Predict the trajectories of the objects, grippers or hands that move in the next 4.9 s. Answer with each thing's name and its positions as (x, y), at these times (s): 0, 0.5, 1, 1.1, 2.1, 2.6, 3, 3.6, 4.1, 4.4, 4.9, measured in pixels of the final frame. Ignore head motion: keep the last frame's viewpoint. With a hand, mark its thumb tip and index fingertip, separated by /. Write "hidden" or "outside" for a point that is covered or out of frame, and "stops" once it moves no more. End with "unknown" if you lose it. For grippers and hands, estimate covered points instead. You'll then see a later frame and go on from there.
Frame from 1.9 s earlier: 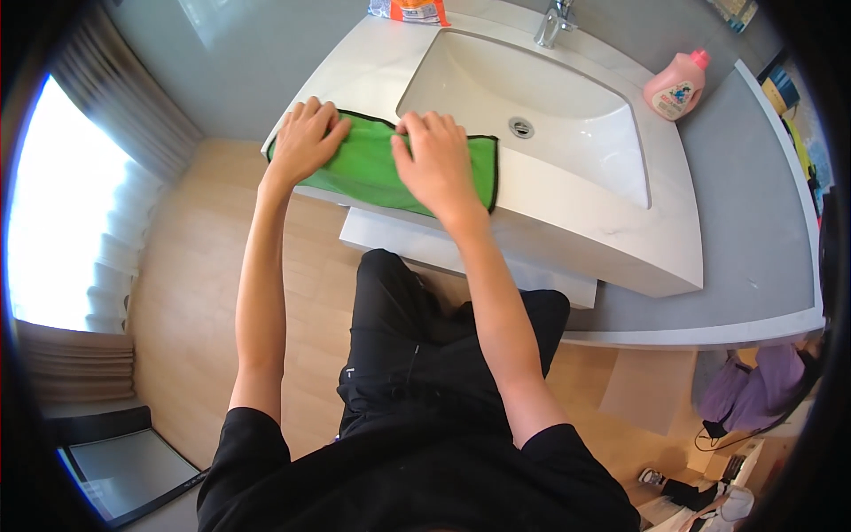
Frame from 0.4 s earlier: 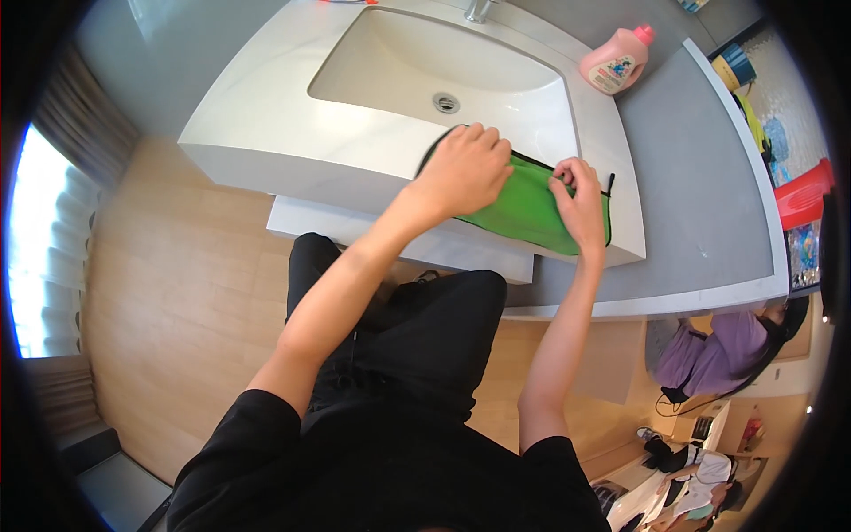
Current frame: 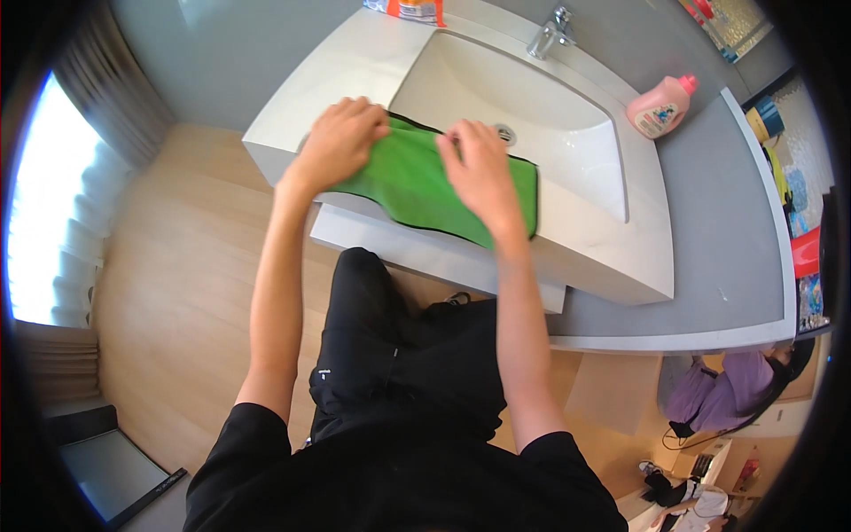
green cloth with black trim: (415, 178) (337, 160) (492, 200) (533, 216) (547, 237) (544, 238) (544, 237) (516, 228) (400, 188) (410, 191) (532, 241)
left hand: (383, 128)/(378, 127) (292, 106)/(288, 106) (475, 151)/(470, 145) (518, 172)/(512, 166) (505, 226)/(508, 209) (479, 198)/(497, 240) (486, 203)/(507, 243) (448, 184)/(471, 230) (314, 146)/(342, 195) (322, 151)/(347, 196) (475, 204)/(496, 254)
right hand: (441, 142)/(452, 142) (333, 130)/(344, 120) (534, 172)/(542, 178) (576, 191)/(579, 196) (579, 241)/(585, 242) (612, 263)/(575, 280) (612, 254)/(564, 271) (596, 245)/(550, 271) (500, 202)/(449, 239) (507, 205)/(461, 244) (618, 257)/(577, 280)

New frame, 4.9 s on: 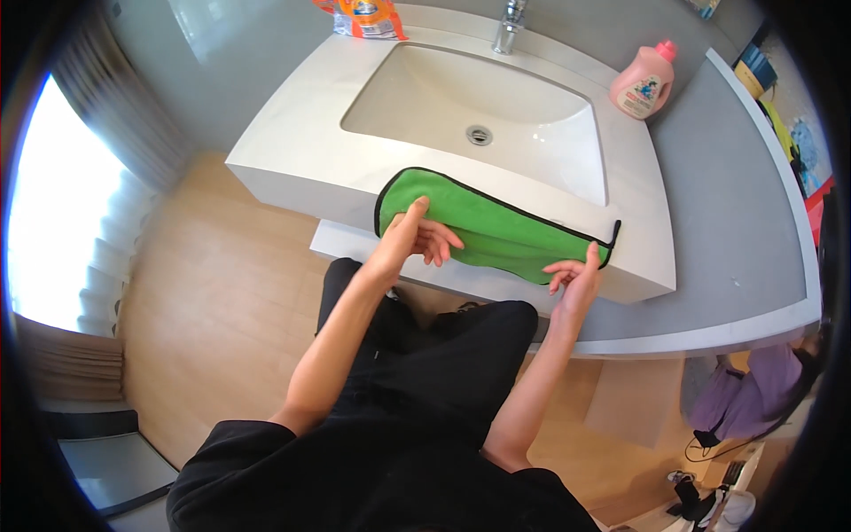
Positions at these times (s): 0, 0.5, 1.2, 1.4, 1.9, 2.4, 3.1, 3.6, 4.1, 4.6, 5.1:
green cloth with black trim: (492, 231) (510, 231) (409, 204) (337, 190) (312, 184) (348, 197) (525, 244) (520, 240) (381, 203) (323, 195) (396, 210)
left hand: (422, 197)/(453, 247) (420, 186)/(450, 240) (315, 166)/(346, 202) (255, 158)/(284, 186) (234, 158)/(261, 180) (261, 159)/(288, 184) (436, 203)/(471, 253) (430, 195)/(465, 235) (289, 161)/(319, 179) (251, 158)/(275, 187) (301, 167)/(342, 210)
right hand: (599, 244)/(553, 273) (619, 254)/(568, 279) (523, 216)/(473, 255) (432, 191)/(396, 240) (390, 181)/(359, 218) (443, 195)/(403, 221) (623, 258)/(582, 273) (621, 255)/(577, 269) (496, 208)/(446, 232) (404, 186)/(368, 212) (502, 209)/(456, 234)

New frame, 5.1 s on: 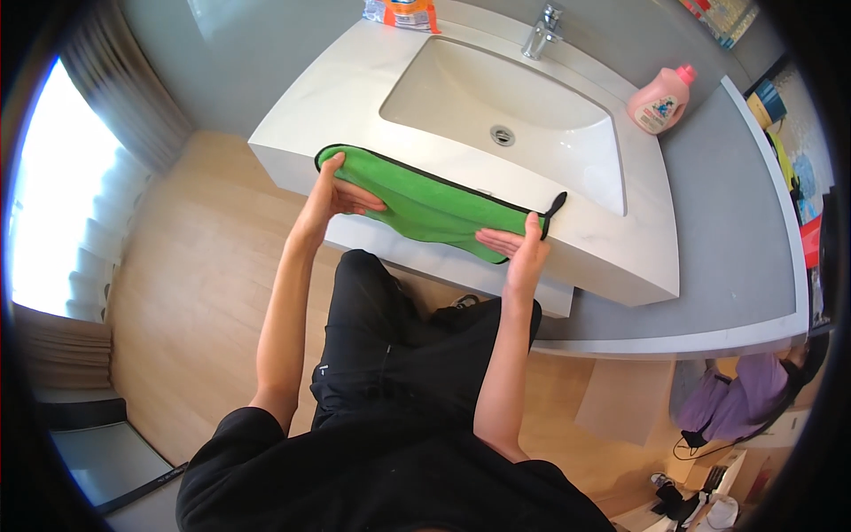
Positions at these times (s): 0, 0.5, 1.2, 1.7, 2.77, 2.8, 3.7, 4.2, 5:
green cloth with black trim: (433, 206) (555, 252) (557, 251) (503, 230) (460, 217) (476, 220) (608, 273) (546, 248) (485, 185)
left hand: (337, 154)/(374, 202) (493, 204)/(512, 231) (492, 202)/(511, 229) (419, 176)/(439, 206) (367, 158)/(396, 190) (386, 164)/(413, 194) (568, 236)/(574, 268) (477, 205)/(497, 229) (445, 162)/(458, 153)
right hand: (538, 213)/(488, 234) (639, 265)/(604, 277) (639, 265)/(598, 273) (600, 246)/(544, 254) (561, 224)/(515, 245) (575, 230)/(529, 250) (674, 283)/(646, 294) (628, 262)/(595, 271) (532, 183)/(537, 179)

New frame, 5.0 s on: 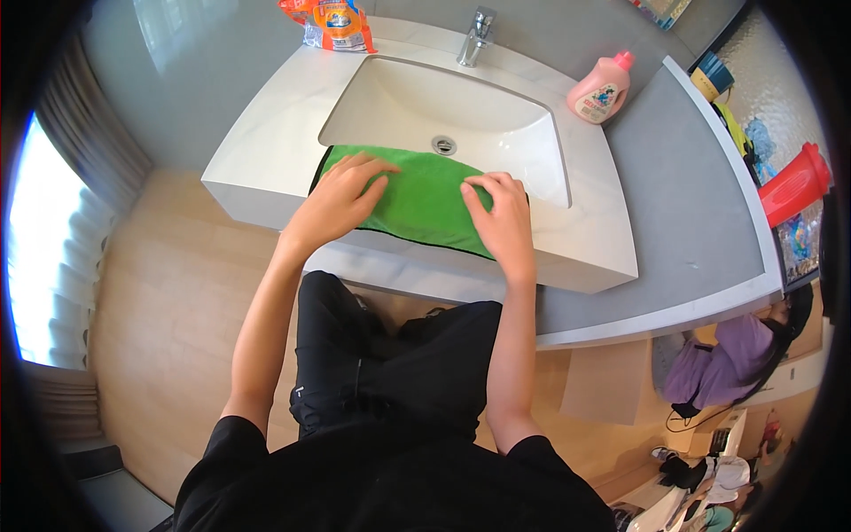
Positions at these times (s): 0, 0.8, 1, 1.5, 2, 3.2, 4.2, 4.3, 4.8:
green cloth with black trim: (423, 197) (489, 219) (494, 219) (496, 218) (453, 207) (418, 199) (496, 217) (495, 217) (502, 215)
left hand: (381, 180)/(393, 170) (493, 185)/(482, 184) (493, 188)/(483, 184) (493, 189)/(484, 183) (444, 168)/(443, 168) (392, 151)/(378, 159) (479, 176)/(471, 175) stops
right hand: (469, 189)/(474, 185) (534, 196)/(538, 204) (537, 196)/(542, 205) (538, 197)/(539, 202) (492, 182)/(496, 193) (460, 173)/(470, 181) (539, 199)/(541, 195) stops

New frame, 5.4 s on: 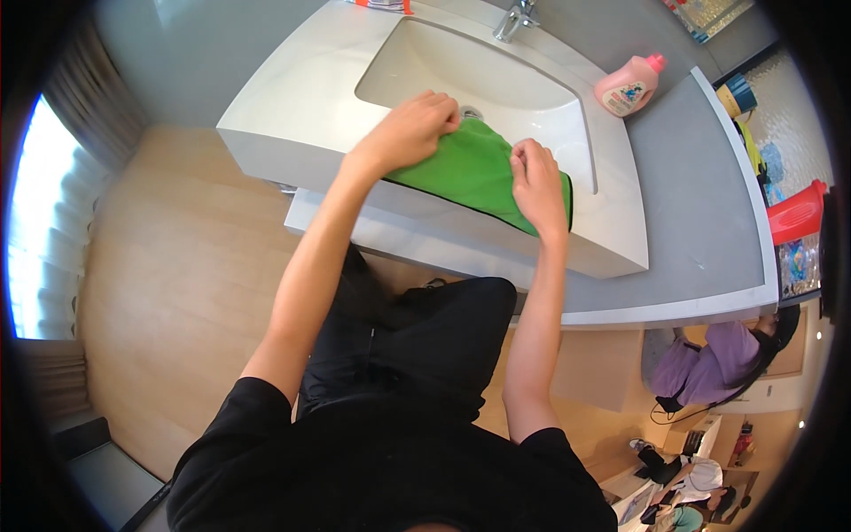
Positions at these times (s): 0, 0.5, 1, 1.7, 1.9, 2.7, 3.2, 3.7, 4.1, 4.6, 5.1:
green cloth with black trim: (471, 170) (403, 147) (489, 180) (530, 195) (526, 194) (523, 195) (519, 203) (509, 212) (512, 219) (518, 227) (519, 225)
left hand: (449, 125)/(447, 122) (373, 107)/(361, 108) (479, 141)/(462, 123) (514, 155)/(510, 145) (514, 157)/(510, 147) (511, 173)/(509, 152) (485, 203)/(491, 187) (460, 218)/(464, 210) (465, 210)/(460, 209) (453, 181)/(464, 208) (457, 176)/(468, 208)
right hand: (517, 160)/(520, 158) (437, 125)/(448, 133) (543, 157)/(548, 169) (569, 172)/(573, 186) (563, 175)/(570, 186) (550, 191)/(560, 191) (547, 211)/(556, 214) (534, 231)/(543, 231) (580, 224)/(546, 238) (600, 232)/(553, 248) (602, 233)/(556, 251)

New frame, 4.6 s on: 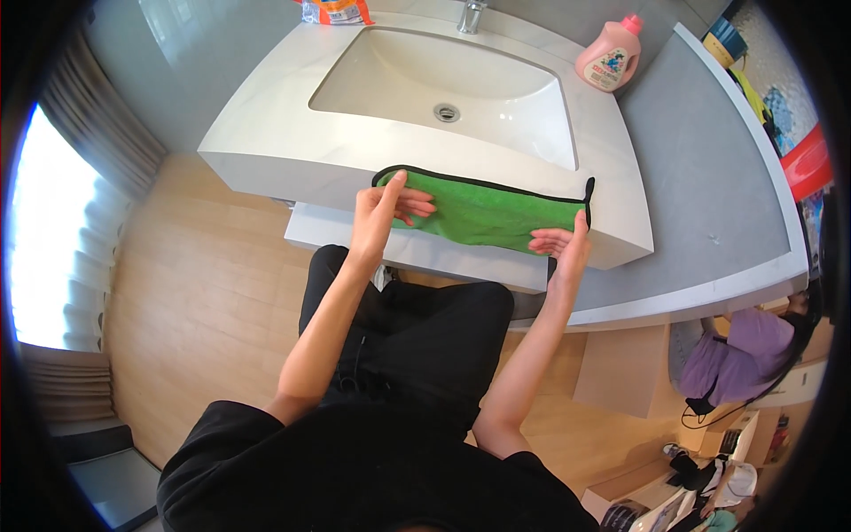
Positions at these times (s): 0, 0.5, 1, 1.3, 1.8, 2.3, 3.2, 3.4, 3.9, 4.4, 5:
green cloth with black trim: (487, 214) (489, 213) (459, 207) (338, 184) (314, 183) (396, 196) (488, 214) (482, 212) (348, 186) (278, 174) (415, 215)
left hand: (403, 172)/(425, 200) (406, 166)/(428, 199) (383, 159)/(403, 189) (251, 143)/(268, 168) (228, 149)/(261, 179) (298, 149)/(334, 193) (400, 165)/(437, 212) (392, 166)/(429, 207) (263, 150)/(293, 175) (207, 147)/(235, 169) (376, 160)/(403, 211)
right hand: (587, 212)/(538, 236) (592, 214)/(542, 240) (579, 213)/(528, 234) (448, 173)/(396, 210) (411, 164)/(367, 202) (510, 190)/(460, 218) (594, 220)/(552, 236) (587, 216)/(547, 230) (460, 177)/(422, 205) (358, 156)/(324, 193) (499, 186)/(459, 213)

